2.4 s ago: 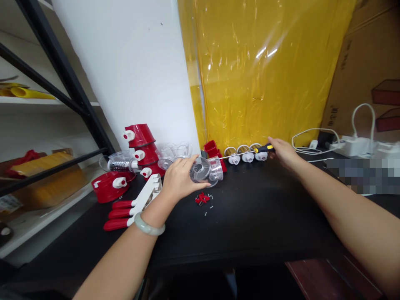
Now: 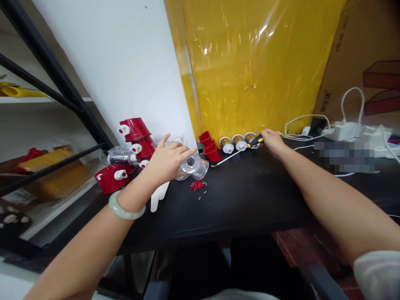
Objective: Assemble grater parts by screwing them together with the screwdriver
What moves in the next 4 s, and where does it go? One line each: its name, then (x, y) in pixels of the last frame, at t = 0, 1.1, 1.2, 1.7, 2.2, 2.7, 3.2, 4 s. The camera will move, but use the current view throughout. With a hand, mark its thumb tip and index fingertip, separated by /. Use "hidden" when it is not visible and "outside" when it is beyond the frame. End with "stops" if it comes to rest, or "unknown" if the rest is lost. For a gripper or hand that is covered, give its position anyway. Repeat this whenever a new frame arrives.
black and yellow screwdriver: hidden (245, 153) (245, 153) (245, 153) (244, 151) (243, 152) (243, 156) (254, 144)
clear plastic grater housing: (192, 165) (212, 157) (212, 157) (213, 158) (212, 160) stops
left hand: (184, 170)/(197, 152) (215, 166)/(203, 148) (216, 166)/(204, 148) (216, 163)/(207, 144) (214, 178)/(209, 174) (212, 181)/(210, 182) (206, 182)/(206, 183) (199, 165)/(196, 157)

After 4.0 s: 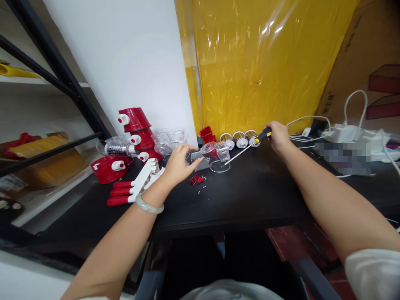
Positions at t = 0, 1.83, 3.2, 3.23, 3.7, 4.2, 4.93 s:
black and yellow screwdriver: (256, 142) hidden (264, 135) (264, 135) (262, 134) (243, 135) (237, 153)
clear plastic grater housing: (212, 155) (212, 156) (212, 156) (212, 156) (209, 151) (183, 142) (181, 148)
left hand: (200, 160)/(197, 151) (200, 166)/(200, 153) (204, 167)/(199, 151) (204, 167)/(199, 151) (204, 163)/(197, 149) (176, 145)/(164, 133) (174, 146)/(164, 136)

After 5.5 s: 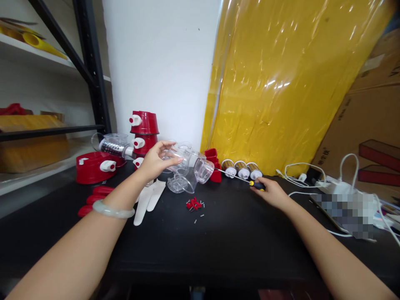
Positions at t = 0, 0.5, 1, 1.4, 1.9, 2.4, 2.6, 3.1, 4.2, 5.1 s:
black and yellow screwdriver: (250, 182) (251, 182) (249, 185) (245, 185) (244, 185) (244, 187) (242, 185) (242, 182) (241, 178) (244, 174)
clear plastic grater housing: (188, 165) (190, 171) (183, 165) (189, 168) (188, 167) (187, 167) (185, 165) (183, 163) stops
left hand: (182, 160)/(176, 145) (190, 160)/(187, 142) (175, 145)/(171, 141) (180, 150)/(175, 146) (179, 150)/(174, 145) (178, 150)/(173, 144) (177, 148)/(172, 144) (174, 147)/(168, 144) (166, 144)/(163, 140) (169, 147)/(165, 143)
right hand: (252, 188)/(257, 190) (253, 189)/(258, 191) (248, 191)/(256, 193) (246, 191)/(252, 194) (245, 192)/(252, 195) (244, 195)/(249, 198) (247, 190)/(248, 193) (249, 189)/(247, 186) (255, 178)/(251, 184) (261, 174)/(261, 169)

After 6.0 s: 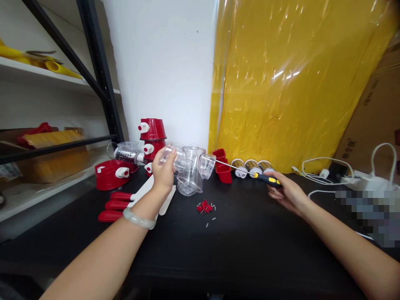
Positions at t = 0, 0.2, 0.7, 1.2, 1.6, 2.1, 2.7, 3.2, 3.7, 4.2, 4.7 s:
right hand: (271, 173)/(268, 176) (281, 173)/(276, 169) (270, 177)/(272, 172) (273, 172)/(271, 173) (276, 169)/(269, 176) (278, 168)/(272, 173) (279, 173)/(276, 170) (278, 174)/(277, 169) (276, 171)/(275, 171) (282, 166)/(276, 172) (268, 175)/(268, 186)

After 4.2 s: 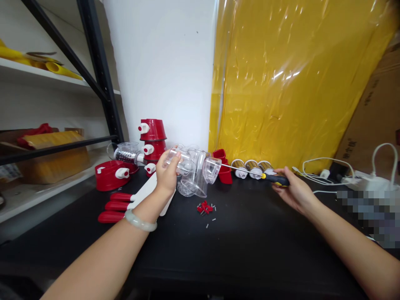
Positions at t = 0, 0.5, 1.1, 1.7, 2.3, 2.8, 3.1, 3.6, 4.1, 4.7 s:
black and yellow screwdriver: (262, 176) (257, 180) (255, 177) (254, 179) (254, 181) (253, 181) (253, 181) (259, 184) (258, 191) (255, 171)
clear plastic grater housing: (195, 168) (193, 167) (191, 167) (191, 166) (191, 166) (190, 167) (191, 167) (193, 173) (205, 177) (195, 170)
left hand: (179, 153)/(177, 148) (177, 152)/(175, 147) (173, 151)/(172, 146) (174, 151)/(172, 147) (175, 151)/(173, 147) (174, 152)/(172, 147) (174, 152)/(173, 148) (191, 158)/(184, 143) (211, 162)/(206, 148) (187, 151)/(182, 146)
right hand: (283, 166)/(276, 173) (269, 175)/(269, 186) (267, 188)/(266, 180) (267, 186)/(265, 178) (261, 193)/(261, 182) (264, 185)/(259, 184) (261, 193)/(259, 185) (269, 193)/(266, 187) (270, 198)/(266, 191) (260, 186)/(264, 180)

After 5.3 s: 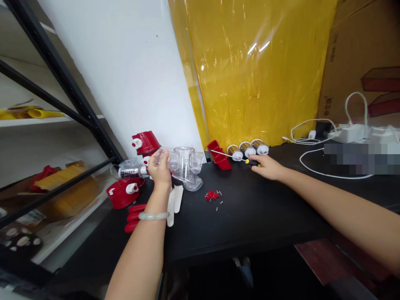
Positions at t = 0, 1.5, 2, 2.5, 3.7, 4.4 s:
black and yellow screwdriver: (245, 161) (239, 168) (239, 171) (236, 171) (239, 171) (235, 169)
left hand: (167, 152)/(162, 150) (167, 152)/(164, 151) (168, 152)/(164, 149) (167, 152)/(162, 149) (162, 153)/(159, 150) (158, 153)/(156, 151)
right hand: (253, 168)/(249, 168) (245, 177)/(244, 172) (247, 180)/(242, 173) (249, 181)/(239, 175) (247, 178)/(246, 173) (246, 168)/(242, 174)

